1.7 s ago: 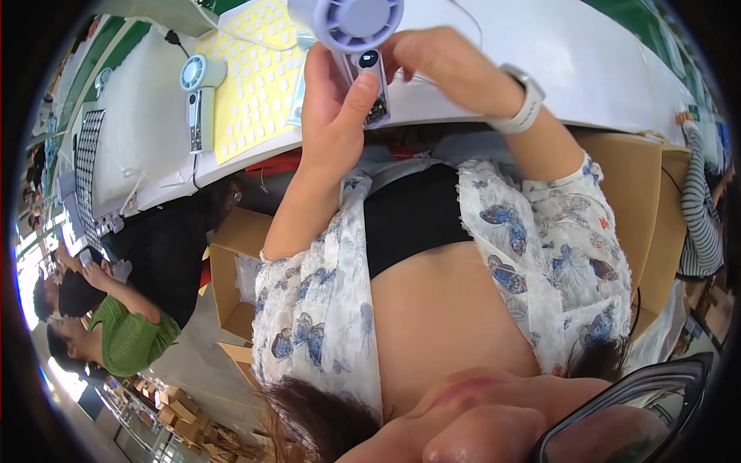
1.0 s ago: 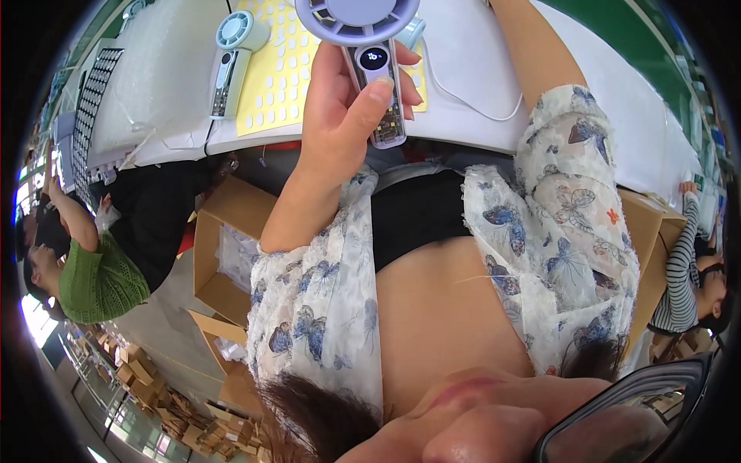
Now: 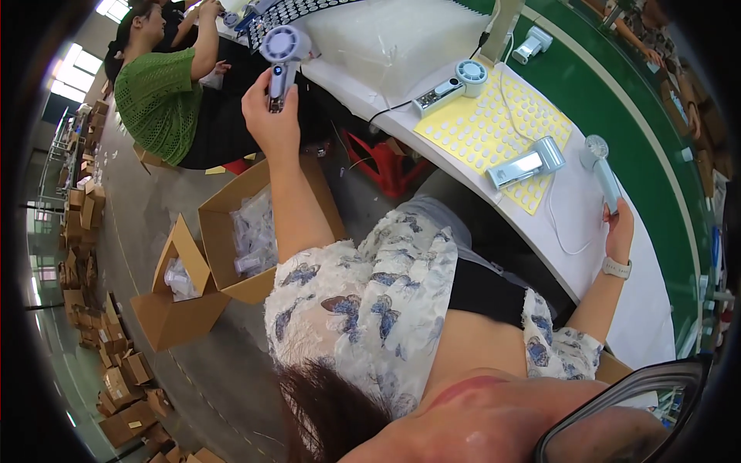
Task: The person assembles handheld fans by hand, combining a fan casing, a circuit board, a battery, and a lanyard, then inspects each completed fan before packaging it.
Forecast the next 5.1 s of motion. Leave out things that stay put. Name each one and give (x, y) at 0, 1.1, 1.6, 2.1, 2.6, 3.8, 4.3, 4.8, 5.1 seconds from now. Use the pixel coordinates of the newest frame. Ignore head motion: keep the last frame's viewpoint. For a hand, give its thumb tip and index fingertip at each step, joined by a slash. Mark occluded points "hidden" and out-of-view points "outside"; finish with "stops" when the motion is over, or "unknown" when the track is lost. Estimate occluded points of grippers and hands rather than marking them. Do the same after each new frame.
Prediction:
purple handheld fan: (282, 63) (257, 81) (267, 80) (277, 86) (290, 90) (281, 83) (236, 76) stops
light blue handheld fan: (601, 169) (598, 169) (599, 170) (602, 171) (602, 171) (599, 167) (604, 170) (535, 128) (518, 155)
light blue handheld fan: (531, 45) (531, 45) (531, 45) (531, 45) (531, 45) (531, 45) (531, 45) (531, 45) (621, 121)
left hand: (291, 88)/(263, 77) (259, 93)/(247, 94) (263, 95)/(255, 90) (271, 103)/(265, 95) (274, 109)/(260, 105) (267, 110)/(272, 100) (293, 92)/(306, 87) (529, 130)/(543, 133) (511, 164)/(527, 158)
right hand: (621, 197)/(614, 200) (611, 201)/(602, 202) (613, 202)/(603, 201) (615, 202)/(606, 206) (617, 202)/(607, 204) (615, 200)/(604, 201) (614, 206)/(602, 205) (571, 168)/(562, 155) (596, 121)/(617, 118)

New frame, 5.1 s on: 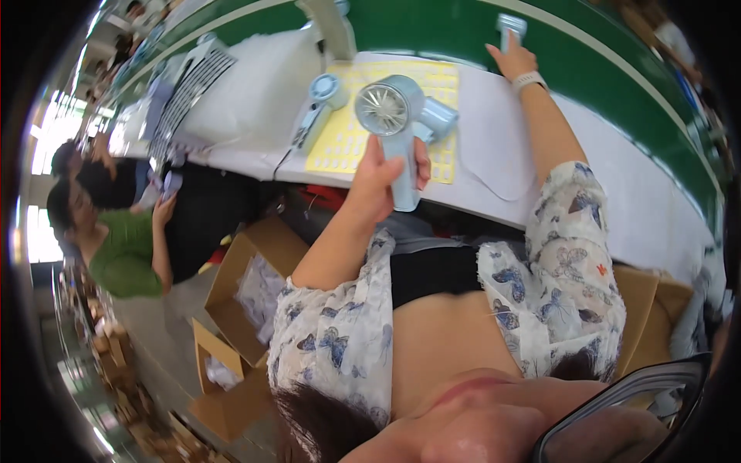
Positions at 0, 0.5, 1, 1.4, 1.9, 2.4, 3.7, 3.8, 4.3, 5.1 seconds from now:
light blue handheld fan: (395, 133) (403, 125) (383, 138) (374, 126) (376, 119) (389, 134) (372, 149) (376, 151) (330, 122) (417, 140)
light blue handheld fan: (511, 31) (417, 87) (350, 156) (404, 120) (419, 107) (425, 116) (411, 117) (417, 119) (360, 95) (521, 154)
white charging cable: (489, 189) (489, 189) (489, 189) (483, 172) (433, 191) (442, 193) (445, 221) (446, 219) (455, 221) (530, 167)
left hand: (388, 147)/(410, 129) (390, 118)/(423, 116) (352, 138)/(412, 133) (330, 125)/(394, 123) (339, 105)/(409, 94) (357, 123)/(416, 109) (323, 163)/(394, 131) (324, 162)/(396, 137) (294, 137)/(348, 102) (406, 134)/(435, 124)
right hand: (492, 47)/(512, 31) (479, 116)/(483, 76) (512, 132)/(512, 117) (514, 113)/(517, 112) (442, 194)/(428, 203) (440, 190)/(426, 208) (443, 190)/(435, 205) (445, 190)/(437, 204) (465, 199)/(463, 209) (500, 167)/(482, 149)

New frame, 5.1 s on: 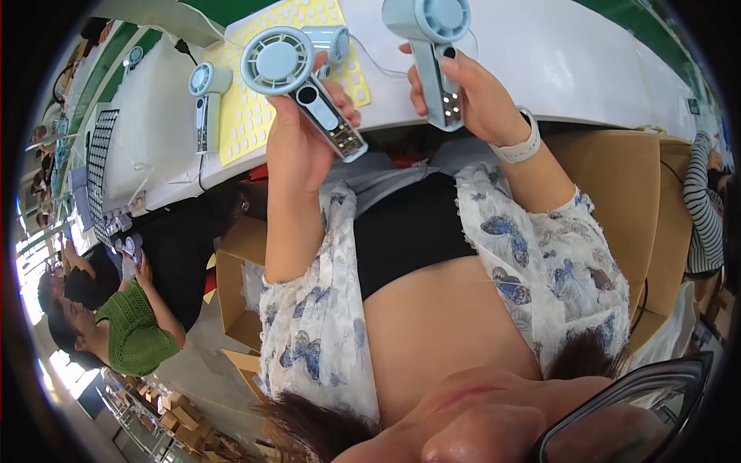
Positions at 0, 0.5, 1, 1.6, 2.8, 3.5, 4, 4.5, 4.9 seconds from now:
light blue handheld fan: (304, 93) (330, 99) (343, 96) (348, 98) (350, 99) (337, 100) (356, 90) (337, 109) (325, 151)
light blue handheld fan: (433, 51) (422, 75) (416, 78) (413, 83) (414, 80) (425, 77) (420, 66) (439, 73) (454, 107)
left hand: (282, 97)/(323, 60) (344, 115)/(355, 79) (355, 112)/(361, 81) (362, 112)/(367, 82) (370, 130)/(373, 91) (374, 123)/(359, 87) (346, 101)/(367, 71) (363, 136)/(363, 88) (382, 164)/(335, 78)
right hand: (430, 77)/(401, 62) (429, 84)/(401, 82) (425, 93)/(399, 86) (420, 98)/(394, 89) (419, 110)/(393, 90) (445, 77)/(406, 63) (444, 66)/(412, 57) (452, 91)/(412, 69) (477, 145)/(421, 70)

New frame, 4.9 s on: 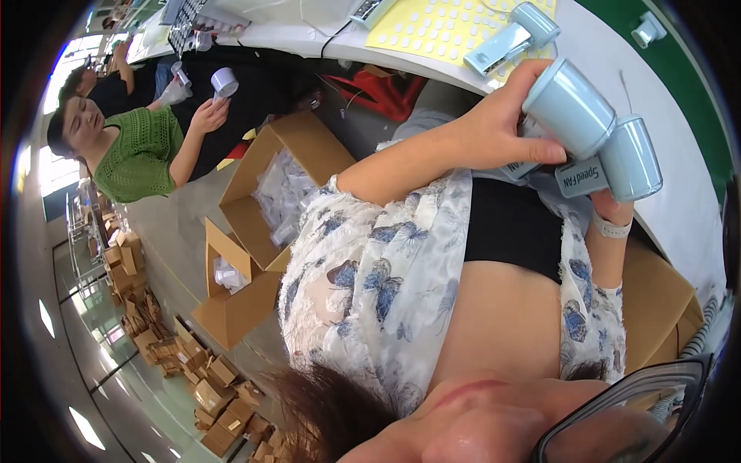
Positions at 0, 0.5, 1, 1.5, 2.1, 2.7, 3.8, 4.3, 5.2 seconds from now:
light blue handheld fan: (556, 122) (486, 84) (354, 144) (591, 131) (719, 217) (720, 261) stops
light blue handheld fan: (614, 168) (574, 105) (694, 294) hidden hidden hidden hidden hidden hidden
light blue handheld fan: (648, 29) (648, 29) (648, 29) (648, 29) (648, 29) hidden hidden hidden (632, 91)
light blue handheld fan: hidden hidden hidden outside outside outside hidden outside (586, 138)
left hand: (565, 165)/(556, 71) (530, 67)/(539, 76) (572, 116)/(552, 33) (603, 187)/(591, 63) (529, 144)/(534, 149) (475, 145)/(484, 129) (513, 110)/(527, 119) (510, 108)/(521, 113) (602, 147)/(605, 113)
right hand: (616, 207)/(603, 121) (591, 107)/(607, 67) (683, 273)/(691, 189) (582, 140)/(621, 91) unknown

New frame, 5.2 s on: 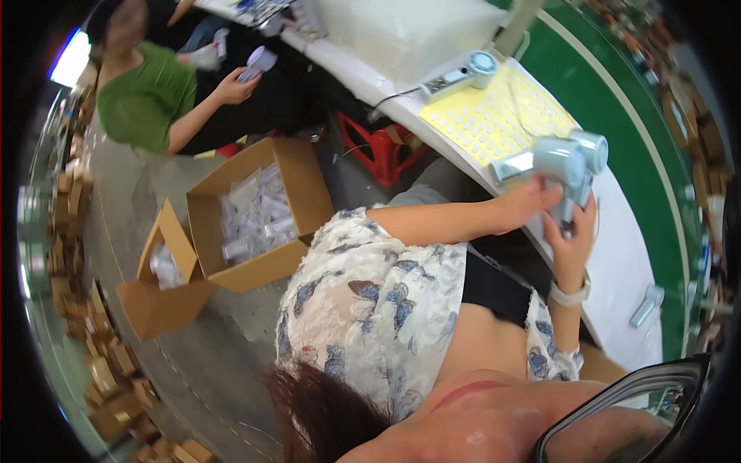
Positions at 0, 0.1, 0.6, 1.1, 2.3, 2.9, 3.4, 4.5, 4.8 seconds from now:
light blue handheld fan: (587, 166) (573, 162) (501, 158) (491, 121) (500, 127) (476, 97) (480, 119) (556, 200) (541, 201)
light blue handheld fan: (563, 176) (549, 167) (497, 153) (479, 114) (485, 133) (453, 97) (454, 126) (505, 142) (509, 155)
white charging cable: (519, 110) (519, 110) (560, 217) (553, 239) (535, 246) (529, 239) (521, 241) (595, 231) (595, 231)
left hand: (561, 205)/(565, 186) (545, 184)/(547, 169) (508, 144)/(532, 166) (498, 113)/(528, 144) (514, 135)/(537, 149) (473, 102)/(524, 131) (485, 134)/(531, 148) (535, 157)/(541, 158) (536, 180)/(543, 169)
right hand: (547, 219)/(563, 194) (525, 213)/(542, 189) (588, 208)/(595, 195) (580, 215)/(570, 214) (531, 213)/(510, 230) (536, 212)/(520, 230) (537, 213)/(518, 226) (571, 217)/(561, 194) (570, 220)/(557, 194)

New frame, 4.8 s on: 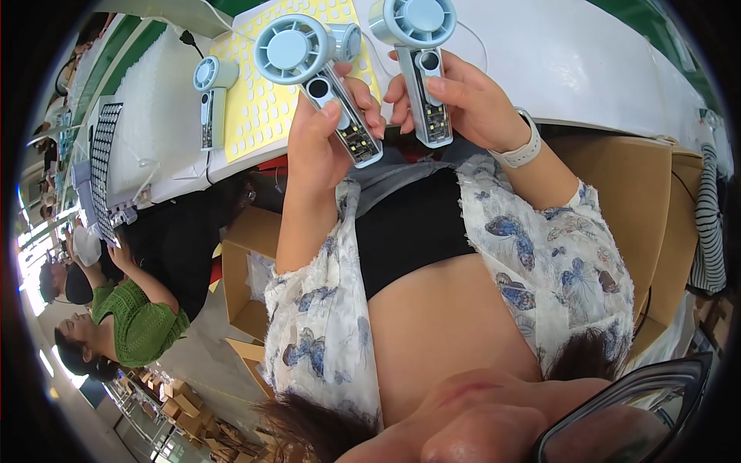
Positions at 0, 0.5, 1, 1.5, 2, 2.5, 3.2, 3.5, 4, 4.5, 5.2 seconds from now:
light blue handheld fan: (424, 60) (425, 71) (416, 73) (423, 84) (418, 80) (418, 82) (425, 75) (424, 71) (434, 78) (443, 113) (406, 102)
light blue handheld fan: (316, 86) (345, 97) (345, 96) (350, 108) (346, 95) (351, 100) (347, 100) (358, 97) (343, 109) (345, 120) (350, 124)
left hand: (327, 103)/(344, 65) (363, 115)/(368, 73) (365, 113)/(367, 72) (367, 127)/(367, 78) (369, 128)/(365, 78) (374, 132)/(371, 83) (386, 132)/(364, 87) (344, 110)/(368, 78) (377, 127)/(350, 73) (395, 156)/(366, 104) (323, 98)/(331, 76)
right hand: (430, 79)/(395, 61) (429, 91)/(400, 71) (424, 92)/(393, 73) (432, 105)/(396, 83) (429, 117)/(391, 85) (427, 118)/(391, 85) (441, 103)/(394, 82) (452, 69)/(405, 64) (446, 103)/(411, 73) (464, 155)/(416, 96) (428, 82)/(414, 28)

